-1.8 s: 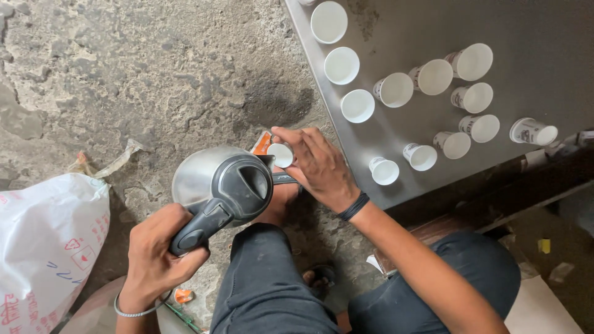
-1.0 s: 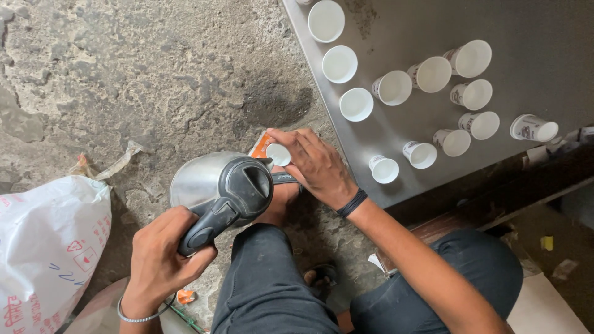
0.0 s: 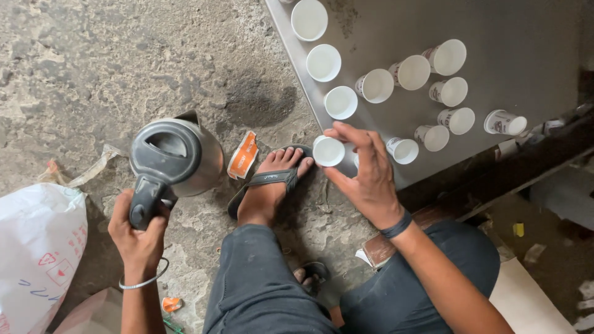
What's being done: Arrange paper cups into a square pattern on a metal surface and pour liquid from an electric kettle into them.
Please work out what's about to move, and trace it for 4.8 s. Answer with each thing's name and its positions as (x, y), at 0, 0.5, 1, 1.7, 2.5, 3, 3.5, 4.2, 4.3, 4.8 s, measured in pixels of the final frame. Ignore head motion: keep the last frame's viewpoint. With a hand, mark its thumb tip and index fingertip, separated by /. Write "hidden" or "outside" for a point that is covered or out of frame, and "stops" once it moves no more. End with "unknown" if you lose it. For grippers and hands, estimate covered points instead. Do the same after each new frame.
steel electric kettle: (175, 160) (166, 160) (168, 157) (170, 156) (170, 158) (170, 157) (168, 160) (168, 160) (169, 159) (184, 182)
small white paper cup: (328, 151) (354, 139) (353, 140) (352, 136) stops
small printed paper cup: (507, 123) (507, 123) (507, 123) (507, 123) (507, 123) (507, 123) (527, 127) (563, 132) (538, 130) (262, 146)
left hand: (160, 214)/(150, 200) (155, 210)/(143, 199) (156, 207)/(143, 196) (157, 206)/(147, 196) (159, 206)/(146, 194) (160, 206)/(148, 195) (159, 208)/(148, 196) (159, 209)/(148, 198) (158, 209)/(147, 198) (158, 241)/(148, 223)
right hand: (327, 166)/(339, 123) (349, 150)/(369, 111) (348, 152)/(368, 112) (346, 151)/(366, 108) (350, 156)/(383, 111) (506, 135)/(534, 118) (520, 135)/(546, 122) (570, 138)/(588, 112) (529, 145)/(543, 128) (266, 164)/(262, 123)

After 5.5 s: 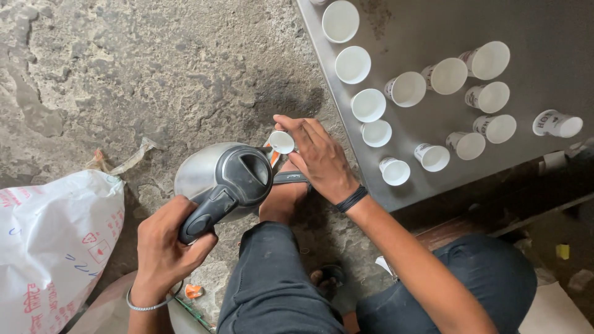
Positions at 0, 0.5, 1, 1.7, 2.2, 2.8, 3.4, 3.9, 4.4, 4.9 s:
steel electric kettle: (225, 184) (232, 181) (227, 171) (206, 164) (213, 159) stops
small printed paper cup: (280, 143) (283, 143) (286, 137) (367, 185) (467, 182) (476, 167) (493, 159) (482, 160) (479, 161) (472, 156)
left hand: (209, 232)/(195, 216) (215, 228)/(203, 214) (198, 224)/(193, 205) (196, 209)/(181, 192) (332, 176)/(347, 160) (363, 159)/(384, 144) (376, 189)/(397, 181) (375, 197)/(381, 194) (371, 186)/(375, 178) (264, 167)/(260, 160)
right hand: (288, 155)/(277, 114) (290, 156)/(280, 115) (289, 155)/(290, 114) (355, 202)/(376, 166) (429, 196)/(483, 169) (435, 184)/(489, 157) (453, 175)/(510, 155) (446, 174)/(501, 153) (445, 176)/(498, 154) (447, 172)/(480, 140)

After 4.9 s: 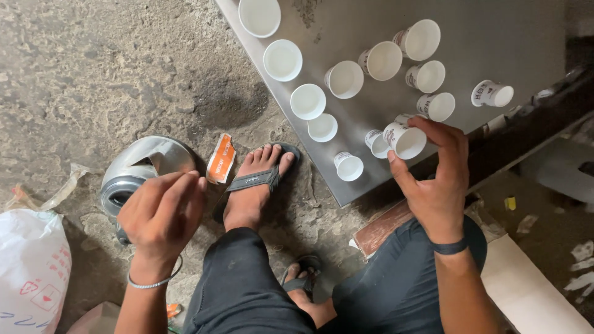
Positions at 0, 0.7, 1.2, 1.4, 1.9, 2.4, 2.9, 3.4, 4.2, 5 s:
small printed paper cup: (406, 141) (482, 120) (465, 128) (463, 128) (463, 127) (463, 127) (463, 127) (482, 124) (450, 98) (449, 100)
small printed paper cup: (436, 106) (436, 106) (436, 106) (436, 106) (439, 106) (441, 115) (442, 120) stops
left hand: (202, 180)/(193, 174) (123, 206)/(113, 202) (131, 203)/(119, 199) (134, 200)/(122, 199) (132, 204)/(124, 200) (135, 202)/(128, 198) (138, 201)/(131, 197) (140, 198)/(132, 196) (142, 196)/(133, 193) (145, 195)/(135, 190)
right hand: (392, 155)/(417, 119) (463, 134)/(502, 108) (452, 139)/(479, 118) (450, 137)/(479, 111) (434, 128)/(457, 91) (439, 134)/(456, 103) (442, 139)/(462, 107) (471, 137)/(493, 108) (433, 110)/(465, 84) (436, 114)/(462, 86)

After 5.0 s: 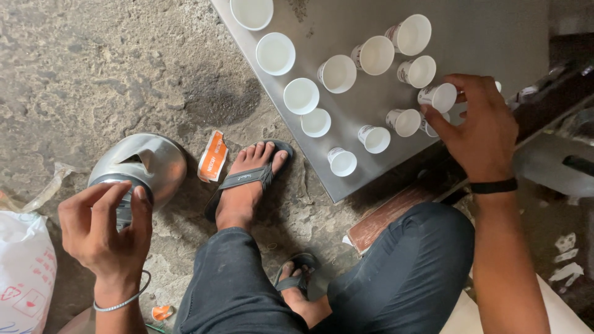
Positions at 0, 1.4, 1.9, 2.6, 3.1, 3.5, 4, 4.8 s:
small white paper cup: (343, 161) (343, 161) (343, 161) (343, 161) (343, 161) (343, 161) (342, 172) (359, 170)
small printed paper cup: (374, 138) (374, 138) (374, 138) (374, 142) (378, 156) (379, 151) stops
small printed paper cup: (404, 122) (406, 126) (408, 142) (411, 138) stops
left hand: (135, 195)/(124, 190) (131, 199)/(125, 195) (134, 195)/(126, 190) (128, 201)/(121, 196) (132, 198)/(123, 194) (136, 194)/(128, 189) (132, 195)/(123, 193) (117, 206)/(92, 197)
right hand: (425, 110)/(450, 83) (407, 144)/(413, 115) (409, 157)/(415, 132) (377, 162)/(377, 131) (381, 175)/(380, 144) (347, 180)/(348, 137) (346, 187)/(343, 162) (476, 134)/(492, 111)

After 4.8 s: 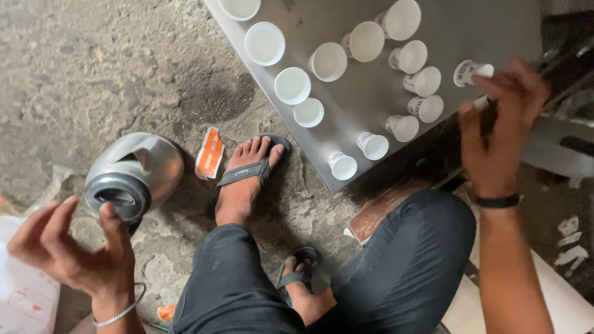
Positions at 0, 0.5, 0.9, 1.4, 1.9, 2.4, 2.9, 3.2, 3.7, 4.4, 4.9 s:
steel electric kettle: (133, 179) (133, 179) (133, 179) (133, 179) (133, 179) (133, 179) (133, 179) (133, 179) (123, 189) stops
small printed paper cup: (427, 108) (427, 108) (418, 99) (442, 99) (429, 102) (425, 98) (419, 108) (422, 99) (411, 103) (409, 104) (419, 93)
left hand: (106, 221)/(80, 214) (165, 230)/(153, 217) (254, 160)/(264, 143) (257, 157)/(267, 141) (255, 159)/(268, 141) (152, 209)/(150, 193) (74, 250)/(68, 234) (74, 254)/(68, 238) (104, 243)/(84, 235) (107, 241)/(87, 228) (109, 241)/(94, 229)
right hand: (454, 114)/(468, 89) (416, 116)/(426, 82) (405, 115)/(421, 83) (431, 114)/(457, 82) (421, 117)/(445, 82) (419, 115)/(440, 79) (418, 123)/(431, 94) (419, 113)/(437, 85) (410, 118)/(426, 86) (409, 119)/(426, 85) (421, 107)/(439, 80)

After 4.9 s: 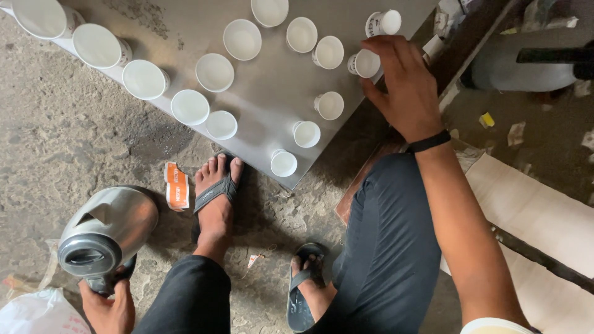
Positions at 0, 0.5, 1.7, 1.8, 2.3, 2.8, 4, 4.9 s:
steel electric kettle: (107, 235) (111, 233) (110, 232) (110, 233) (107, 232) (106, 235) (90, 239) (22, 325)
small printed paper cup: (382, 24) (382, 24) (382, 24) (382, 24) (382, 24) (382, 24) (425, 40) (149, 212)
small printed paper cup: (364, 63) (369, 63) (369, 63) (369, 63) (367, 65) (355, 74) (350, 83) (350, 83)
left hand: (123, 279)/(108, 271) (125, 278)/(108, 270) (125, 277)/(107, 267) (125, 277)/(106, 267) (123, 276)/(104, 266) (125, 279)/(106, 270) (119, 286)/(110, 283) outside/(84, 326)
right hand: (366, 79)/(367, 46) (367, 121)/(346, 80) (368, 129)/(381, 123) (375, 126)/(387, 117) (366, 90)/(369, 41) (358, 91)/(356, 40) (416, 60)/(421, 24) (160, 218)/(105, 200)

